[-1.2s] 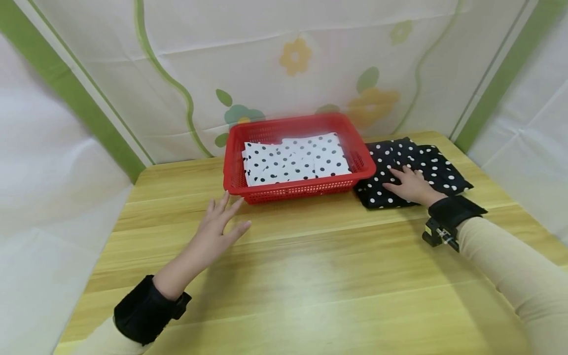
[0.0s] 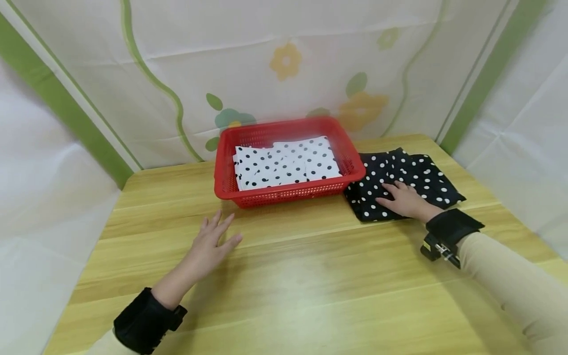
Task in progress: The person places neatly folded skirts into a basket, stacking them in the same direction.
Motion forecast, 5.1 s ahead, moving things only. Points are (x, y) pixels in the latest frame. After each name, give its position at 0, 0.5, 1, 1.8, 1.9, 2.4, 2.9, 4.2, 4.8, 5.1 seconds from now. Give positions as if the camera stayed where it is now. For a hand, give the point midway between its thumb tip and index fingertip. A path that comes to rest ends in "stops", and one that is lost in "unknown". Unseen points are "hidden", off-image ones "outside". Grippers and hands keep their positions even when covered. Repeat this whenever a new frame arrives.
black skirt with white polka dots: (400, 184) (401, 186) (404, 193) (409, 207) (409, 209) (414, 219) (416, 225) (382, 235) (370, 246) (357, 249)
right hand: (385, 192) (385, 195) (388, 202) (394, 218) (395, 221) (399, 233) (399, 237) (362, 240) (350, 254) (337, 256)

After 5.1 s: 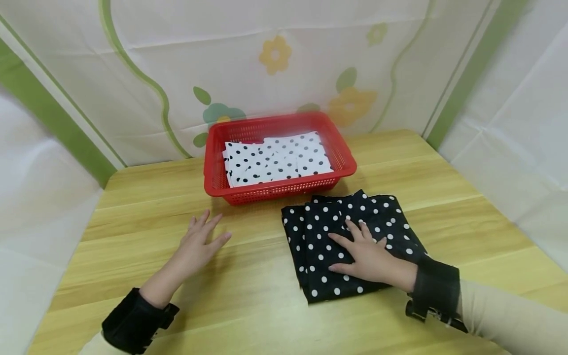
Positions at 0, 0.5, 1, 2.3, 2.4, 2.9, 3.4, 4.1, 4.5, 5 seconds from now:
black skirt with white polka dots: (350, 245) (325, 247) (305, 248) (286, 251) (286, 251) (292, 249) (297, 246) stops
left hand: (225, 226) (223, 225) (224, 227) (217, 241) (220, 243) (231, 237) (230, 232) (226, 230) stops
right hand: (330, 252) (306, 255) (286, 257) unknown

